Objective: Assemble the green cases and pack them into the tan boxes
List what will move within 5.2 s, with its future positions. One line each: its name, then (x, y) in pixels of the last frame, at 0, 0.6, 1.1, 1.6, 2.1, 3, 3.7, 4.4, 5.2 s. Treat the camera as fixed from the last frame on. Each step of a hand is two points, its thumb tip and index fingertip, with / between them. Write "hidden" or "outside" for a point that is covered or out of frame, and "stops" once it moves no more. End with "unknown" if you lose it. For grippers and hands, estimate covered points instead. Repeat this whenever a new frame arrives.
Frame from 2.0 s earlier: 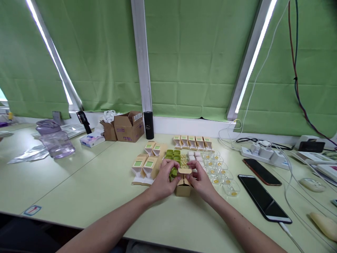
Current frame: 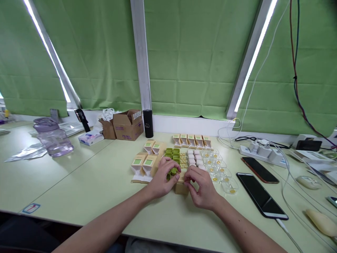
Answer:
small tan box: (182, 185) (182, 185) (184, 183) (187, 181) (186, 181) (189, 183) (169, 132) (169, 137) hidden
left hand: (180, 175)/(180, 174) (181, 178)/(181, 174) (176, 174)/(178, 172) (175, 175)/(180, 172) (174, 173)/(178, 176) (186, 186)/(192, 174) (167, 133)/(171, 125) (169, 139)/(170, 133) (171, 142)/(171, 138)
right hand: (188, 184)/(187, 185) (188, 184)/(186, 184) (196, 181)/(188, 168) (196, 185)/(183, 168) (201, 174)/(189, 161) (203, 169)/(195, 158) (199, 170)/(193, 158) (196, 170)/(191, 159) (191, 175)/(184, 167)

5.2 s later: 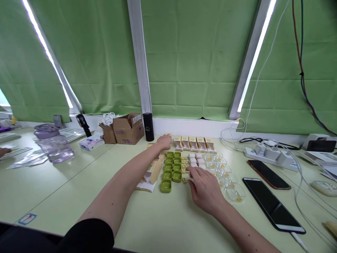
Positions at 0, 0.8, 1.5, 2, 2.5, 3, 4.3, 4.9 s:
green square case: (166, 186) (166, 186) (169, 186) (172, 194) (189, 169) (191, 167) stops
left hand: (173, 145)/(172, 141) (167, 156)/(170, 157) (167, 193)/(161, 192) (160, 198)/(162, 200) (180, 176)/(183, 179) (183, 172)/(188, 161) (185, 169)/(186, 167) (183, 170)/(186, 166)
right hand: (193, 181)/(186, 172) (190, 188)/(189, 190) (186, 194)/(185, 197) (189, 188)/(184, 185) (191, 176)/(190, 163) (191, 172)/(194, 161) stops

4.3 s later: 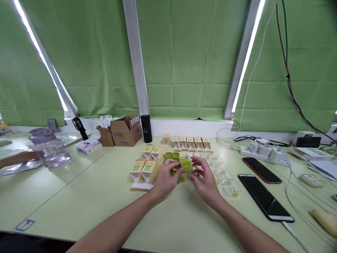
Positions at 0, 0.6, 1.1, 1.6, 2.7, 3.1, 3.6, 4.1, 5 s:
green square case: (186, 165) (189, 166) (187, 168) (181, 162) (179, 160) (178, 159) (179, 161) (182, 164) (185, 167)
small yellow clip: (183, 179) (183, 179) (183, 179) (183, 179) (183, 178) (185, 174) (188, 170) stops
left hand: (184, 168)/(185, 166) (182, 169)/(184, 166) (181, 174)/(189, 161) (179, 168)/(180, 157) (181, 165)/(176, 155) (181, 164)/(175, 155) (181, 166)/(176, 155) (183, 171)/(179, 158) (184, 174)/(183, 162)
right hand: (190, 173)/(190, 160) (188, 172)/(191, 161) (188, 173)/(189, 162) (189, 174)/(188, 172) (188, 181)/(182, 183) (190, 177)/(181, 178) (191, 172)/(187, 172) (193, 167)/(191, 164) (191, 170)/(189, 167)

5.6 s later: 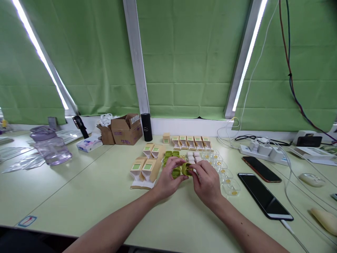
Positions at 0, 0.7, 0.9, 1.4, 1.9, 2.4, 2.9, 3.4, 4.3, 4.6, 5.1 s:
left hand: (187, 176)/(186, 164) (188, 177)/(187, 164) (188, 177)/(187, 165) (184, 172)/(184, 160) (186, 172)/(184, 159) (183, 167)/(182, 167) (182, 167)/(181, 169) (181, 167)/(181, 170) (183, 166)/(180, 169) (182, 166)/(180, 168) (181, 163)/(180, 166)
right hand: (193, 169)/(189, 168) (191, 170)/(187, 172) (190, 171)/(187, 173) (192, 174)/(187, 163) (192, 173)/(187, 159) (193, 172)/(188, 161) (191, 173)/(187, 163) (191, 173)/(187, 162) stops

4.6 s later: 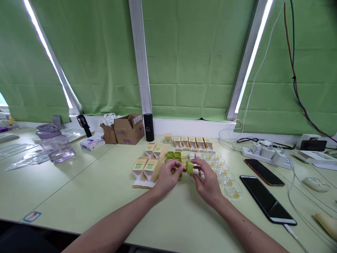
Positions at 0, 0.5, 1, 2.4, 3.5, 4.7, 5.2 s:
green square case: (190, 167) (190, 166) (191, 166) (189, 167) (191, 167) (179, 160) (178, 160)
left hand: (185, 166)/(182, 169) (183, 164)/(182, 166) (185, 171)/(185, 159) (187, 173)/(188, 160) (184, 174)/(191, 163) (184, 166)/(179, 154) (183, 167)/(178, 155)
right hand: (194, 172)/(191, 162) (194, 172)/(192, 161) (195, 172)/(192, 159) (194, 173)/(187, 168) (196, 163)/(194, 171) (204, 170)/(199, 167) (207, 178)/(205, 175)

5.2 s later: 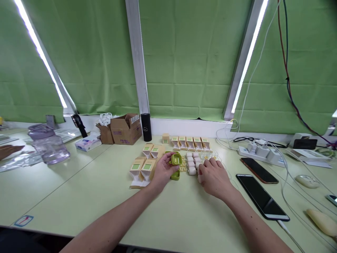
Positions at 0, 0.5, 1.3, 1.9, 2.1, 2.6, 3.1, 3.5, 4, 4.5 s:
green square case: (176, 160) (176, 160) (179, 162) (178, 162) (179, 162) (181, 167) (184, 168) stops
white rounded insert: (200, 171) (194, 166) (194, 164) (192, 164) (191, 163) (189, 167) stops
left hand: (181, 167)/(175, 155) (181, 167)/(175, 154) (183, 170)/(178, 157) (180, 169)/(178, 157) (180, 170)/(179, 157) (181, 174)/(184, 161) (184, 175)/(186, 162) (185, 175)/(185, 164) stops
right hand: (204, 177)/(202, 175) (195, 167)/(194, 164) (194, 166)/(195, 160) (191, 168)/(190, 161) (191, 167)/(190, 160) (188, 169)/(187, 165) stops

